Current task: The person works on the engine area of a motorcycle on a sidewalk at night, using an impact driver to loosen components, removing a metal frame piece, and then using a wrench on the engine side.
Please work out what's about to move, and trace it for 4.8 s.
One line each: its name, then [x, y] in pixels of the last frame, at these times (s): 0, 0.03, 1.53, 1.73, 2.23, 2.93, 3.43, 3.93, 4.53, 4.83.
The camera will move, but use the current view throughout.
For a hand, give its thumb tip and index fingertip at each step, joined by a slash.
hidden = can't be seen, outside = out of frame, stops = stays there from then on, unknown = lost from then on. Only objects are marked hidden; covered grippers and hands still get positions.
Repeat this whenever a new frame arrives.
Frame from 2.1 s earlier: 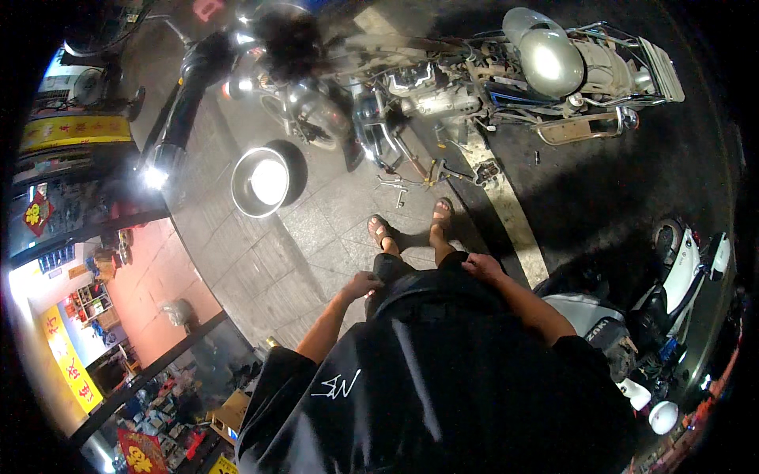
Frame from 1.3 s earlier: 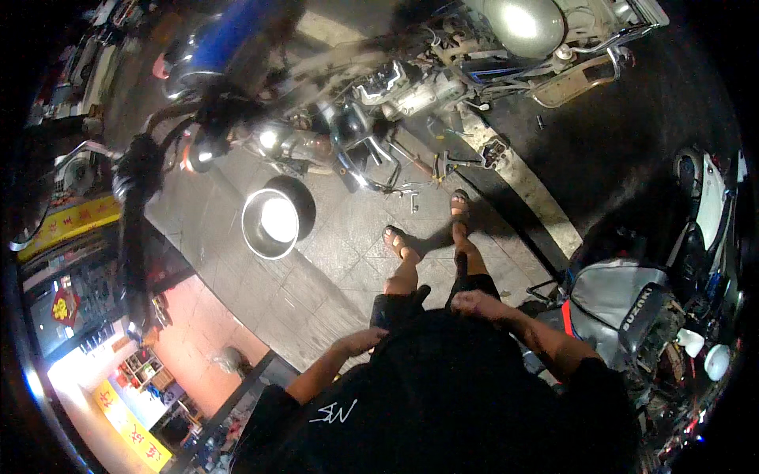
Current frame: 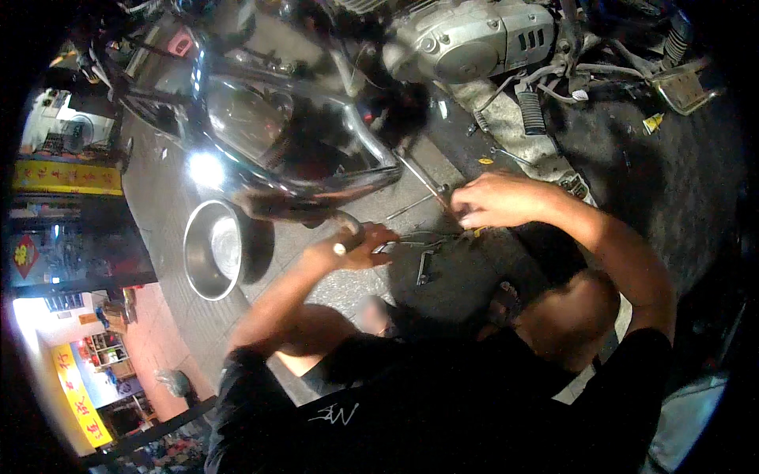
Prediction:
blue cordless impact driver: [377, 116] [377, 116] [377, 116] [377, 116] [373, 118] [370, 113] [408, 133] [415, 235] [434, 297] [455, 330]
long steel socket extension: hidden hidden hidden hidden hidden hidden hidden [387, 255] [393, 295] [416, 315]
left hand: [391, 256]/[395, 236] [384, 256]/[389, 238] [377, 173]/[377, 175] [372, 172]/[373, 175] [377, 168]/[357, 162] [379, 120]/[370, 113] [407, 167]/[395, 161] [416, 228]/[408, 233] [425, 252]/[433, 258] [465, 289]/[470, 295]
right hand: [461, 220]/[462, 209] [466, 219]/[466, 207] [560, 257]/[559, 233] [557, 258]/[555, 234] [570, 258]/[568, 229] [573, 270]/[572, 241] [558, 277]/[556, 245] [531, 285]/[528, 258] [496, 265]/[483, 240] [484, 284]/[462, 272]

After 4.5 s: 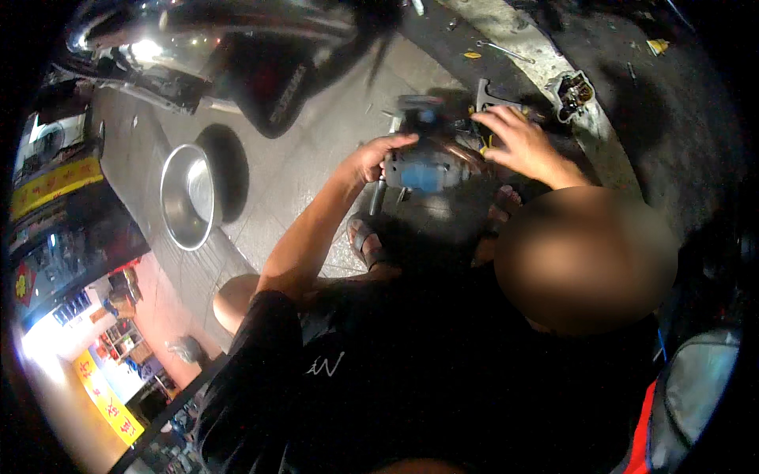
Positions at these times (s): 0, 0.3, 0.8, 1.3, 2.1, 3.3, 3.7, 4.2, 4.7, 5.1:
blue cordless impact driver: [422, 160] [463, 209] [484, 135] [506, 42] [471, 115] [448, 95] [588, 78] [489, 24] [443, 42] [411, 31]
long steel socket extension: [378, 193] [407, 214] [379, 139] [386, 83] [325, 85] [315, 96] [463, 44] outside outside outside
left hand: [412, 140]/[423, 149] [463, 181]/[469, 189] [370, 97]/[398, 104] [401, 100]/[394, 101] [344, 83]/[361, 56] [352, 89]/[366, 66] [301, 51]/[309, 46] outside outside outside
right hand: [498, 152]/[481, 120] [485, 176]/[459, 161] [496, 151]/[502, 139] [506, 65]/[503, 49] [467, 136]/[452, 104] [470, 122]/[449, 108] [582, 103]/[559, 69] [463, 39]/[475, 20] [426, 66]/[434, 59] [415, 64]/[431, 30]

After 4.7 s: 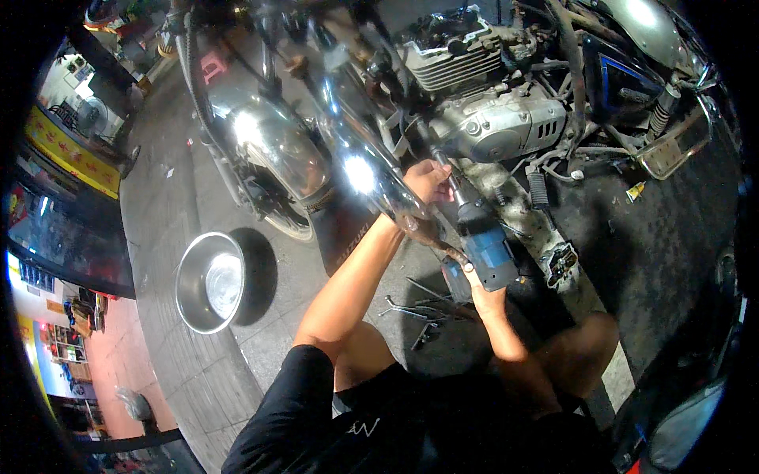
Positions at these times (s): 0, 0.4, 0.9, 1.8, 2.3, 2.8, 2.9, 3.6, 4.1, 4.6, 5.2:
blue cordless impact driver: [484, 251] [466, 245] [462, 244] [470, 249] [476, 268] [491, 280] [495, 281] [465, 321] [454, 310] [444, 317] [444, 317]
long steel socket extension: [447, 173] [438, 174] [434, 171] [439, 173] [447, 189] [448, 196] [446, 187] [373, 236] [318, 273] [374, 303] [408, 297]
left hand: [447, 167]/[447, 172] [429, 157]/[442, 163] [425, 151]/[443, 157] [424, 149]/[442, 156] [440, 165]/[453, 172] [412, 152]/[437, 160] [408, 150]/[433, 156] [368, 139]/[389, 140] [305, 213]/[309, 226] [339, 278]/[344, 281] [260, 304]/[254, 300]
right hand: [462, 259]/[467, 252] [456, 257]/[470, 230] [445, 255]/[447, 250] [456, 260]/[460, 254] [463, 274]/[464, 269] [491, 275]/[486, 261] [501, 276]/[491, 260] [460, 309]/[451, 311] [451, 317]/[452, 314] [386, 317]/[386, 308] [422, 314]/[423, 307]

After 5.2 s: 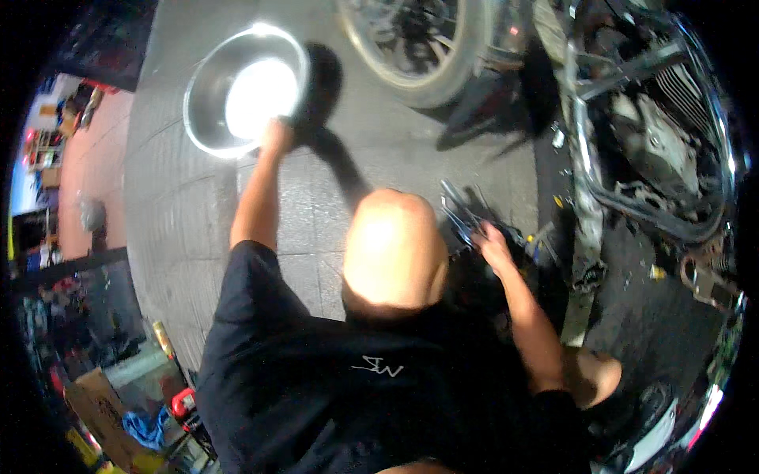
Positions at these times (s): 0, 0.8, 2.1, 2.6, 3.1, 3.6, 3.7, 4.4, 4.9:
long steel socket extension: [461, 206] [407, 187] [523, 212] stops
stainless steel basin: [245, 92] [343, 165] [370, 174] stops
left hand: [288, 130]/[283, 123] [362, 194]/[364, 190] [462, 207]/[469, 175] [409, 238]/[409, 210] [385, 254]/[387, 224] [390, 255]/[394, 224] [404, 253]/[410, 224] [610, 199]/[586, 143] [630, 207]/[614, 193]
right hand: [472, 233]/[473, 226] [424, 193]/[422, 187] [558, 207]/[557, 206] [551, 166]/[557, 159] [555, 116]/[558, 111] [545, 171]/[549, 167] [544, 197]/[547, 196] [591, 268]/[593, 264] [614, 274]/[620, 278]

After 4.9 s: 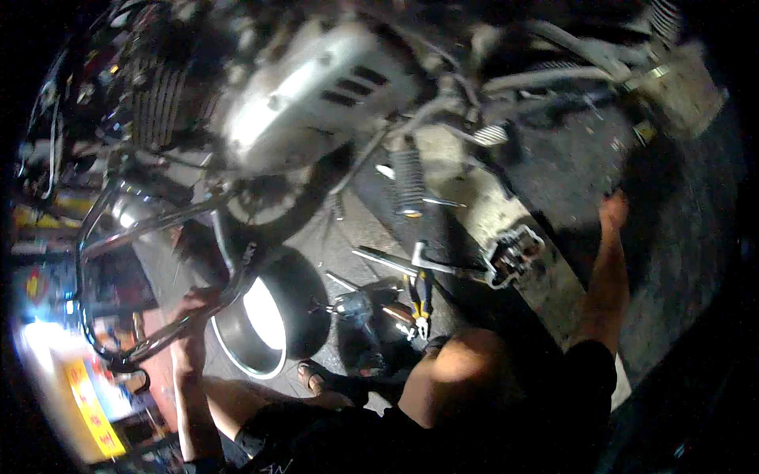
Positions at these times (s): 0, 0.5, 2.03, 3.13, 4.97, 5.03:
small dark socket: [614, 187] [579, 265] [370, 371] hidden hidden hidden
left hand: [194, 323]/[207, 308] [199, 326]/[208, 302] [260, 389]/[263, 369] [167, 432]/[179, 426] [114, 344]/[117, 345] [106, 328]/[108, 327]
right hand: [601, 190]/[615, 185] [576, 261]/[574, 266] [300, 432]/[293, 419] [255, 462]/[268, 455] [126, 310]/[132, 306] [135, 311]/[142, 308]

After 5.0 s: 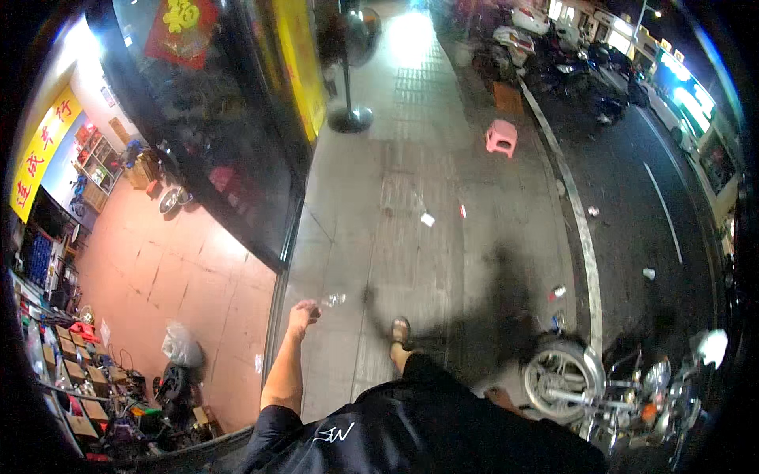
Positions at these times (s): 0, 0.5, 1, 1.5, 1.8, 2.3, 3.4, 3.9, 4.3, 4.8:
left hand: [313, 303]/[316, 304] [316, 278]/[318, 287] [334, 125]/[335, 128] [343, 63]/[343, 66] [354, 68]/[355, 66] [350, 61]/[353, 58] [348, 56]/[351, 55] [357, 58]/[359, 57] [372, 65]/[373, 66] [397, 78]/[396, 81]
right hand: [482, 393]/[483, 391] [459, 231]/[461, 237] [421, 142]/[423, 146] [376, 62]/[378, 65] [398, 71]/[402, 75] [370, 88]/[372, 94] [361, 93]/[361, 100] [358, 100]/[357, 107] [379, 124]/[379, 131] [408, 125]/[407, 131]

